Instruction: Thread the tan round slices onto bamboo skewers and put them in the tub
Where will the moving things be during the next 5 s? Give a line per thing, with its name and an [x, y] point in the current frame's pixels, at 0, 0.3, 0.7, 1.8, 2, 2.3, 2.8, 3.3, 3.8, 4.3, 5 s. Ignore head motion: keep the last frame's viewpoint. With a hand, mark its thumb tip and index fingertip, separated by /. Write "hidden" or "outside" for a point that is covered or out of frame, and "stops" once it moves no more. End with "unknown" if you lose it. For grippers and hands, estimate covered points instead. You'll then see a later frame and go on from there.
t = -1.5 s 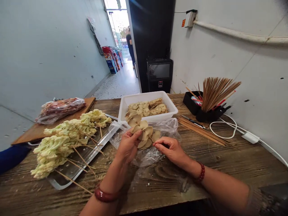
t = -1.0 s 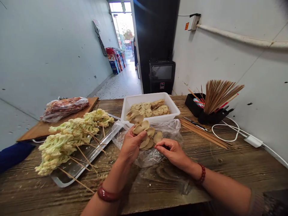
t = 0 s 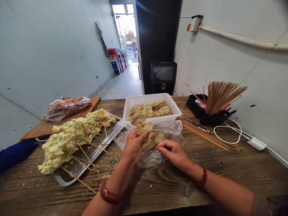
skewer loaded with tan round slices: [147, 128] [146, 128] [147, 128] [143, 131] [143, 130] [144, 130] [140, 131] [139, 132] [140, 132] [140, 132] [146, 128]
left hand: [150, 131]/[147, 127] [151, 132]/[148, 127] [152, 133]/[148, 126] [137, 126]/[137, 124] [139, 126]/[139, 125] [141, 127]/[141, 126] [129, 123]/[129, 121] [130, 124]/[126, 122] [131, 124]/[127, 123] [129, 123]/[128, 124] [135, 123]/[142, 125]

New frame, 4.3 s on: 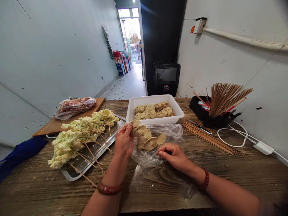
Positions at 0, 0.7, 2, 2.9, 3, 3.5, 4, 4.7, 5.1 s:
skewer loaded with tan round slices: [143, 132] [149, 128] [147, 114] stops
left hand: [132, 123]/[132, 124] [138, 123]/[145, 125] [148, 130]/[150, 131] [147, 129]/[149, 130] [147, 129]/[149, 130] [147, 129]/[149, 129] [145, 127]/[146, 127] [150, 129]/[149, 128] [149, 129]/[149, 128]
right hand: [158, 153]/[157, 157] [161, 147]/[161, 150] [163, 112]/[164, 115] [159, 114]/[157, 103] [159, 114]/[157, 106] [161, 113]/[158, 106] [172, 130]/[165, 126] [189, 129]/[188, 128] [190, 129]/[190, 130]

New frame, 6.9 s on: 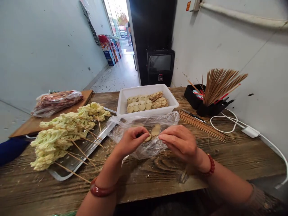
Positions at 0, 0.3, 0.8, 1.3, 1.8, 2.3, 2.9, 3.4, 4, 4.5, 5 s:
thin bamboo skewer: [161, 137] [158, 139] [167, 129] [179, 123] [172, 131] [171, 131] [171, 133] [174, 134] [171, 149] [169, 147] [165, 145]
tan round slice: [156, 130] [156, 130] [156, 130] [156, 130] [156, 130] [156, 128] [143, 129] [139, 130] [144, 135] [149, 134] [145, 132]
left hand: [150, 134]/[148, 140] [152, 137]/[150, 143] [139, 126]/[141, 122] [145, 129]/[148, 125] [154, 133]/[154, 130] [156, 131]/[154, 130] [145, 127]/[144, 126] [140, 131]/[138, 125] [146, 135]/[145, 128] [148, 132]/[147, 125] [149, 134]/[146, 134]
right hand: [165, 141]/[157, 139] [160, 144]/[151, 140] [163, 130]/[161, 133] [172, 120]/[169, 123] [164, 129]/[163, 130] [165, 128]/[163, 129] [164, 128]/[162, 131] [165, 127]/[161, 127] [155, 131]/[152, 127] [154, 132]/[154, 134] [154, 132]/[152, 132]

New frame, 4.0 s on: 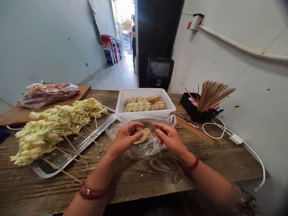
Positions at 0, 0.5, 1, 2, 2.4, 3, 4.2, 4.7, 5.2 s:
thin bamboo skewer: [168, 149] [165, 147] [162, 145] [160, 162] [160, 159] [163, 162] [164, 161] stops
tan round slice: [144, 134] [149, 134] [146, 130] [137, 131] [138, 127] stops
left hand: [146, 134]/[145, 127] [147, 131]/[147, 125] [149, 133]/[145, 133] [140, 131]/[139, 131] [139, 127]/[138, 127] [140, 128]/[138, 125] stops
right hand: [154, 131]/[151, 127] [153, 132]/[152, 134] [152, 131]/[151, 132] [148, 146]/[147, 147] [147, 143]/[143, 144] [148, 141]/[143, 139] stops

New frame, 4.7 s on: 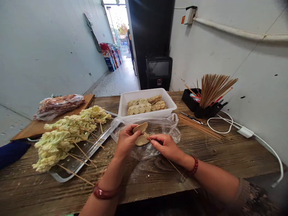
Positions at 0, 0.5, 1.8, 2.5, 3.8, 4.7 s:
thin bamboo skewer: [169, 161] [170, 161] [170, 160] [166, 157] stops

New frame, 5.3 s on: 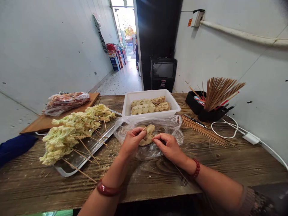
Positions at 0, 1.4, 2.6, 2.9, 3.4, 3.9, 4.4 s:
thin bamboo skewer: [168, 158] [165, 157] [167, 156] [169, 146] [169, 151] stops
tan round slice: [149, 131] [149, 131] [152, 132] [156, 127] [154, 130] stops
left hand: [148, 131]/[148, 135] [148, 131]/[150, 133] [150, 130]/[152, 131] [145, 130]/[145, 131] [146, 137]/[147, 139] [143, 129]/[140, 130] [143, 129]/[141, 125]
right hand: [154, 140]/[152, 143] [152, 140]/[151, 144] [154, 137]/[154, 142] [160, 133]/[159, 137] [158, 135]/[157, 140] [159, 134]/[159, 139] [158, 136]/[158, 142]

